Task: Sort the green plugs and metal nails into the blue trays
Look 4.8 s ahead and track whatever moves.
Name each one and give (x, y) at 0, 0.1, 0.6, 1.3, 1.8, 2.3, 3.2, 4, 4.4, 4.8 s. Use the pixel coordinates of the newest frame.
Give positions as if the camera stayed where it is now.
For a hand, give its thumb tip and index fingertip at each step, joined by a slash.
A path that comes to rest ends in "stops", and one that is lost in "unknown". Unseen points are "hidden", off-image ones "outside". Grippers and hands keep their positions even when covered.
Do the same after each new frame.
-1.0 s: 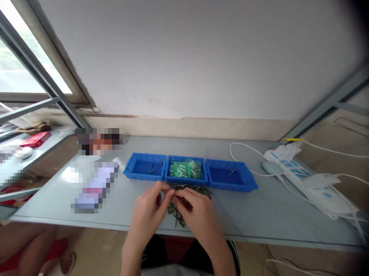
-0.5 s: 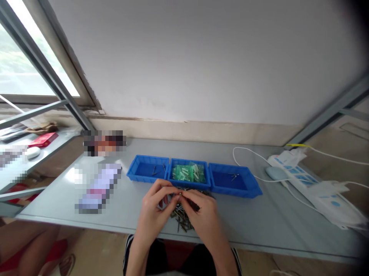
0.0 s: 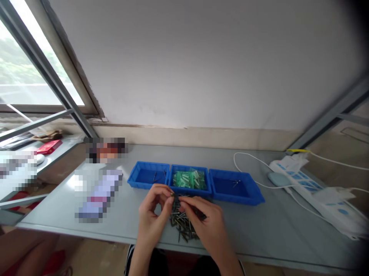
metal nail: (176, 196) (167, 193) (151, 178) hidden hidden hidden hidden hidden hidden hidden
metal nail: hidden hidden hidden (166, 203) (159, 201) (167, 203) (162, 197) (163, 199) (162, 197) (164, 194)
left hand: (170, 195)/(169, 198) (161, 192)/(159, 192) (147, 182)/(148, 179) (164, 204)/(168, 203) (156, 202)/(155, 205) (165, 202)/(163, 207) (161, 198)/(162, 196) (160, 200)/(163, 201) (158, 199)/(160, 201) (163, 194)/(163, 202)
right hand: (184, 202)/(177, 201) (189, 201)/(182, 198) (211, 195)/(204, 194) (223, 190)/(216, 191) (214, 193)/(208, 191) (187, 202)/(182, 197) (212, 192)/(205, 191) (210, 190)/(204, 189) (209, 192)/(202, 190) (197, 197)/(191, 194)

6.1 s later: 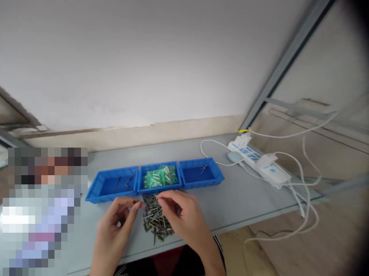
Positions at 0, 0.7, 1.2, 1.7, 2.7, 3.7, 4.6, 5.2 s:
metal nail: (145, 203) (128, 195) hidden hidden hidden hidden hidden hidden
left hand: (139, 204)/(136, 205) (122, 203)/(127, 196) (116, 192)/(109, 177) (130, 207)/(133, 211) (151, 207)/(154, 209) (125, 205)/(129, 202) (139, 210)/(145, 207) (139, 213)/(143, 213)
right hand: (160, 201)/(154, 204) (170, 193)/(167, 194) (172, 193)/(167, 193) (159, 207)/(157, 209) (160, 202)/(157, 204) (167, 192)/(162, 194) (175, 188)/(170, 190) (174, 190)/(168, 191)

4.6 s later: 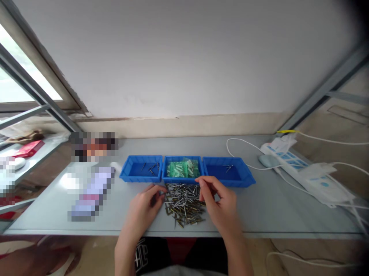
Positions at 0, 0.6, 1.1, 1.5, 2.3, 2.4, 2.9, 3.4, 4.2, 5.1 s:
metal nail: (165, 194) (164, 197) (162, 193) (174, 189) hidden hidden hidden hidden hidden hidden
long metal nail: hidden hidden hidden hidden hidden hidden (164, 192) (170, 190) (171, 189) (173, 189)
left hand: (162, 194)/(167, 193) (162, 196)/(165, 198) (156, 193)/(157, 196) (175, 191)/(177, 191) (150, 175)/(143, 166) (152, 178)/(150, 173) (159, 193)/(160, 196) (168, 191)/(169, 194) (165, 187)/(166, 191) (166, 190)/(169, 191)
right hand: (201, 181)/(194, 181) (200, 182)/(192, 182) (200, 182)/(193, 182) (178, 191)/(171, 191) (192, 185)/(185, 184) (191, 184)/(185, 183) (189, 181)/(183, 180) (176, 193)/(171, 194) (175, 192)/(175, 196) (178, 190)/(178, 194)

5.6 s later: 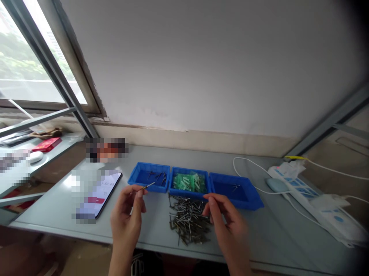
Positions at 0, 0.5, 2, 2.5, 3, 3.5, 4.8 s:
long metal nail: (149, 186) (176, 192) (189, 207) stops
left hand: (140, 190)/(140, 189) (167, 194)/(168, 196) (180, 206)/(182, 209) (180, 208)/(185, 212) (181, 209)/(183, 214) stops
right hand: (209, 198)/(203, 200) (197, 201)/(191, 201) (197, 203)/(197, 216) (197, 201)/(199, 218) (197, 202)/(198, 218) (196, 206)/(195, 218) (197, 208)/(195, 218)

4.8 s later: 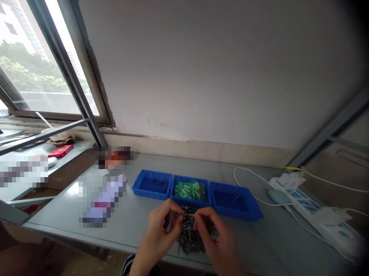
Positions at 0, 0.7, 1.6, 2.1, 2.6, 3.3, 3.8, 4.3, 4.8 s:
left hand: (179, 214)/(182, 218) (178, 213)/(180, 217) (181, 210)/(182, 217) (181, 211)/(178, 219) (181, 209)/(181, 216) (181, 208)/(181, 211) (187, 215)/(188, 220) (179, 209)/(179, 214) (182, 206)/(182, 212)
right hand: (196, 214)/(195, 224) (194, 213)/(192, 222) (196, 211)/(194, 220) (194, 213)/(192, 223) (196, 212)/(194, 221) (195, 209)/(193, 221) (202, 213)/(199, 223) (191, 212)/(190, 221) (189, 209)/(186, 218)

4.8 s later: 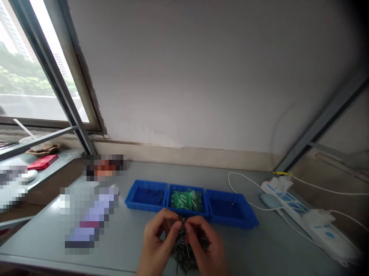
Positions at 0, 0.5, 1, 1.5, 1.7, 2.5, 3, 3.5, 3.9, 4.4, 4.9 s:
metal nail: hidden hidden hidden hidden hidden (163, 219) (160, 219) (179, 217) (146, 195) hidden hidden
left hand: (179, 220)/(179, 225) (171, 217)/(173, 221) (153, 203)/(148, 196) (151, 212)/(152, 215) (159, 222)/(162, 222) (161, 219)/(160, 222) (157, 223)/(158, 226) (170, 217)/(168, 220) (145, 203)/(141, 199) (164, 219)/(167, 218) (163, 223)/(167, 223)
right hand: (186, 223)/(183, 233) (193, 221)/(187, 221) (207, 217)/(201, 217) (210, 213)/(205, 214) (212, 213)/(206, 212) (214, 212)/(208, 212) (213, 212)/(206, 215) (198, 217)/(192, 221) (207, 215)/(199, 217) (208, 213)/(200, 216) (212, 213)/(205, 216)

